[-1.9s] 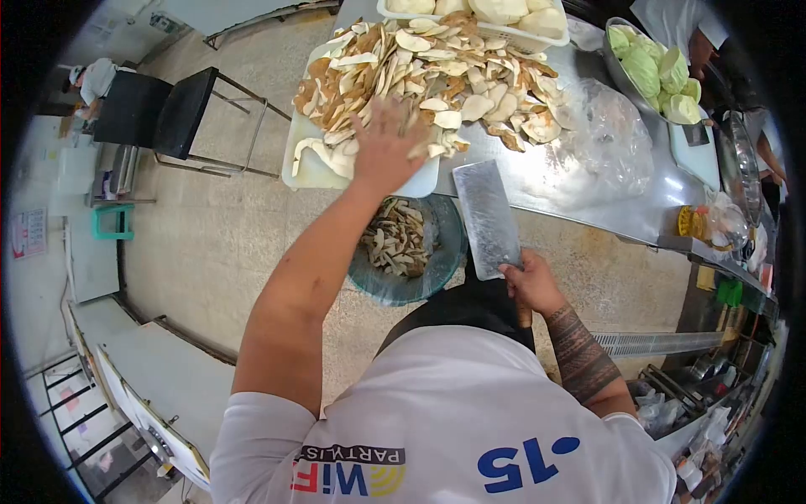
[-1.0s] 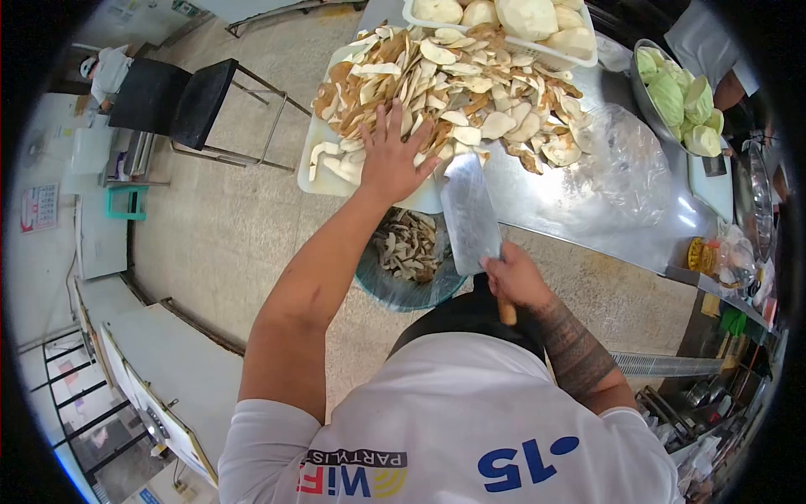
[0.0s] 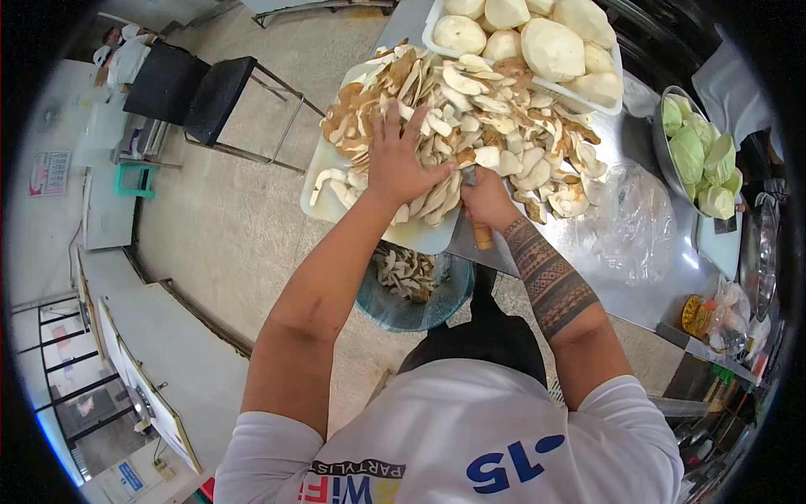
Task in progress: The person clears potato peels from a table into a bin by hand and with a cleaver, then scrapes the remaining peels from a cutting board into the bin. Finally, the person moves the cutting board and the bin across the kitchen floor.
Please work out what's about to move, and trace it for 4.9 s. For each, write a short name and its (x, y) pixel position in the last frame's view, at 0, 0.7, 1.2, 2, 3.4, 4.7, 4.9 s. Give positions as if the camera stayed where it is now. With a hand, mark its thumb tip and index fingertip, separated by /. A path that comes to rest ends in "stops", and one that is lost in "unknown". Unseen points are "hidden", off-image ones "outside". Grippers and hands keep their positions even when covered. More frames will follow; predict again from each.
steel cleaver with wooden handle: (469, 174) (493, 200) (443, 294) (444, 294) (547, 197) (541, 249) (509, 293)
pile of potato peels: (426, 132) (441, 143) (384, 215) (484, 145) (506, 130) (523, 166) (484, 216)
left hand: (451, 167)/(427, 105) (458, 191)/(416, 121) (400, 311)/(323, 290) (328, 228)/(306, 211) (486, 137)/(462, 86) (540, 255)/(531, 168) (500, 304)/(472, 224)
right hand: (456, 185)/(462, 186) (481, 219)/(483, 209) (437, 307)/(444, 293) (478, 337)/(490, 330) (534, 202)/(538, 208) (531, 256)/(527, 239) (497, 302)/(492, 277)

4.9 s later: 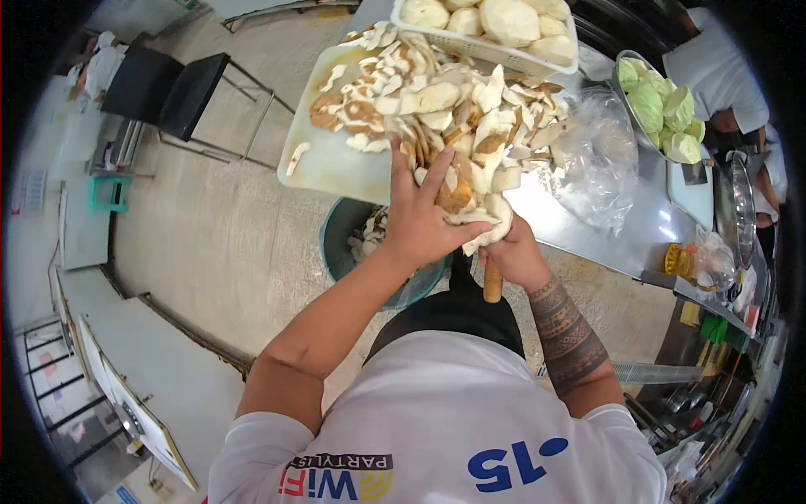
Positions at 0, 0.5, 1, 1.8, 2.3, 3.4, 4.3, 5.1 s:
steel cleaver with wooden handle: (491, 227) (398, 259) (440, 238) (600, 167) (595, 171) (566, 147) (566, 146) (513, 150)
pile of potato peels: (458, 149) (362, 265) (429, 109) (473, 97) (476, 98) (484, 93) (482, 94) (492, 100)
left hand: (484, 231)/(448, 148) (375, 305)/(360, 280) (306, 177)/(283, 166) (400, 88)/(375, 73) (427, 74)/(401, 51) (493, 156)/(469, 98) (507, 139)/(482, 86) (516, 143)/(503, 94)
right hand: (481, 238)/(473, 213) (425, 280)/(428, 272) (480, 284)/(486, 277) (601, 202)/(602, 206) (596, 214)/(598, 219) (560, 177)/(561, 185) (560, 177)/(563, 184) (504, 164)/(501, 162)

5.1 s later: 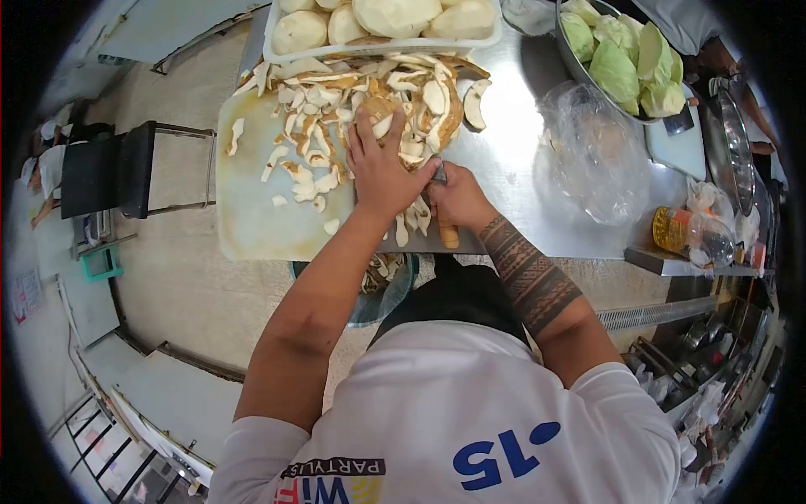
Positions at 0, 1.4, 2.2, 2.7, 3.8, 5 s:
steel cleaver with wooden handle: (437, 166) (412, 246) (542, 143) (493, 112) (559, 182) (490, 188)
pile of potato peels: (393, 120) (329, 158) (373, 121) (405, 118) (435, 141) (435, 147)
left hand: (435, 162)/(403, 110) (294, 305)/(280, 293) (313, 64)/(291, 62) (412, 131)/(399, 100) (419, 78)/(398, 69) (480, 183)/(456, 124)
right hand: (429, 186)/(426, 184) (439, 296)/(441, 285) (555, 199)/(556, 190) (512, 168)/(515, 146) (561, 231)/(558, 229) (482, 201)/(483, 198)

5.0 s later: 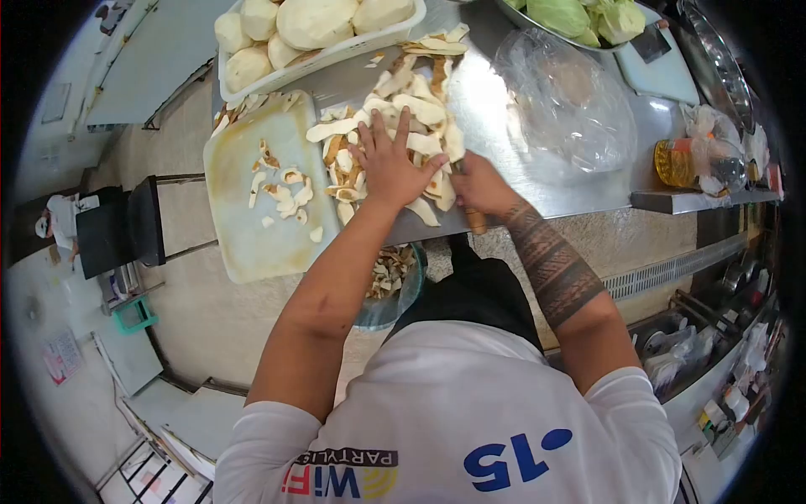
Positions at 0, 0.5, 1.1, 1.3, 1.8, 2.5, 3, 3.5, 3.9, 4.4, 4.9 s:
steel cleaver with wooden handle: (458, 161) (419, 184) (346, 296) (338, 295) (539, 216) (403, 142) (375, 146) (330, 259) (372, 298) (519, 211) (507, 124)
pile of potato peels: (397, 136) (383, 137) (326, 280) (350, 303) (350, 303) (358, 133) (346, 109) (285, 234) (354, 305) (354, 305) (403, 67)
left hand: (446, 159)/(404, 109) (424, 170)/(387, 122) (367, 323)/(302, 305) (355, 326)/(330, 317) (371, 303)/(353, 283) (400, 176)/(346, 137) (387, 146)/(342, 109) (350, 269)/(287, 251) (335, 323)/(314, 314) (409, 237)/(411, 213) (377, 110)/(341, 82)
right hand: (453, 176)/(455, 174) (412, 202)/(416, 203) (382, 323)/(378, 305) (391, 324)/(391, 312) (530, 258)/(533, 250) (417, 188)/(424, 180) (384, 183)/(381, 178) (370, 305)/(370, 291) (424, 322)/(425, 309) (517, 256)/(518, 251) (503, 166)/(508, 167)

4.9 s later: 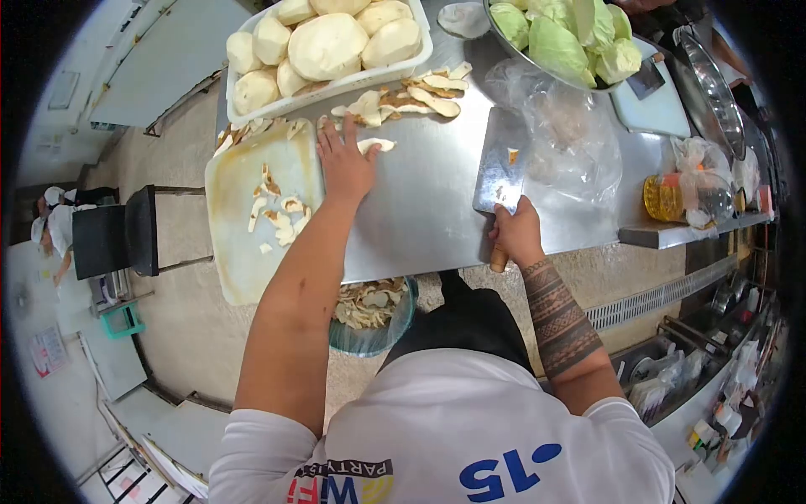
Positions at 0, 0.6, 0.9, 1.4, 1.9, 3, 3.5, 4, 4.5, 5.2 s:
steel cleaver with wooden handle: (502, 164) (461, 125) (437, 166) (373, 281) (372, 350) (267, 154) (271, 285) (327, 345) (494, 223) (510, 185)
pile of potato peels: (405, 101) (421, 105) (420, 122) (362, 202) (362, 303) stops
left hand: (379, 145)/(346, 115) (419, 112)/(391, 81) (437, 139)/(403, 100) (370, 253)/(312, 225) (310, 353)/(291, 347) (251, 215)/(242, 207) (276, 292)/(269, 281) (310, 374)/(306, 363) (278, 316)/(261, 308) (348, 157)/(329, 136)
right hand: (497, 205)/(501, 206) (470, 146)/(475, 146) (443, 188)/(450, 184) (385, 309)/(393, 295) (421, 367)/(418, 354) (317, 143)/(320, 140) (321, 279)/(320, 275) (379, 363)/(383, 355) (505, 263)/(507, 267) (525, 224)/(528, 228)

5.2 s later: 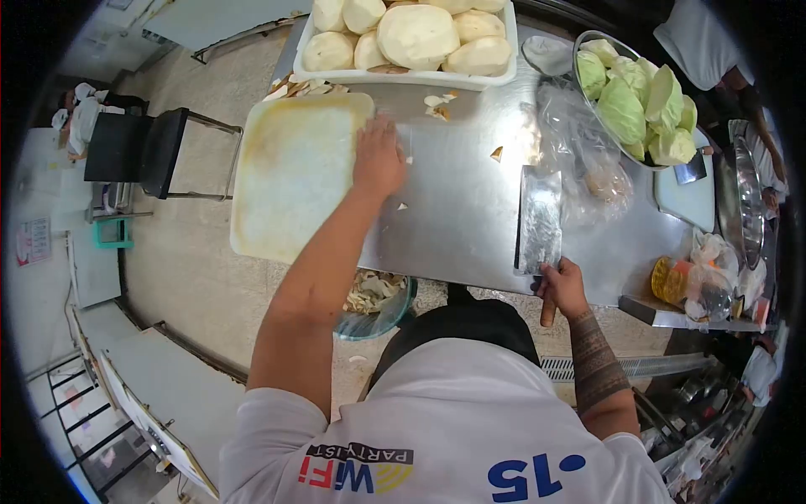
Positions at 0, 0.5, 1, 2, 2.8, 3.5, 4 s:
steel cleaver with wooden handle: (540, 224) (539, 225) (540, 223) (544, 212) (411, 232) (361, 337) (304, 325)
left hand: (400, 147)/(388, 121) (417, 160)/(410, 132) (400, 117)/(395, 98) (480, 141)/(473, 106) (413, 235)/(388, 197) (326, 339)/(306, 317) (311, 370)/(287, 345)
right hand: (543, 265)/(544, 269) (543, 265)/(543, 267) (542, 264)/(543, 267) (546, 251)/(545, 255) (431, 271)/(441, 267) (384, 367)/(392, 361) (337, 359)/(342, 344)

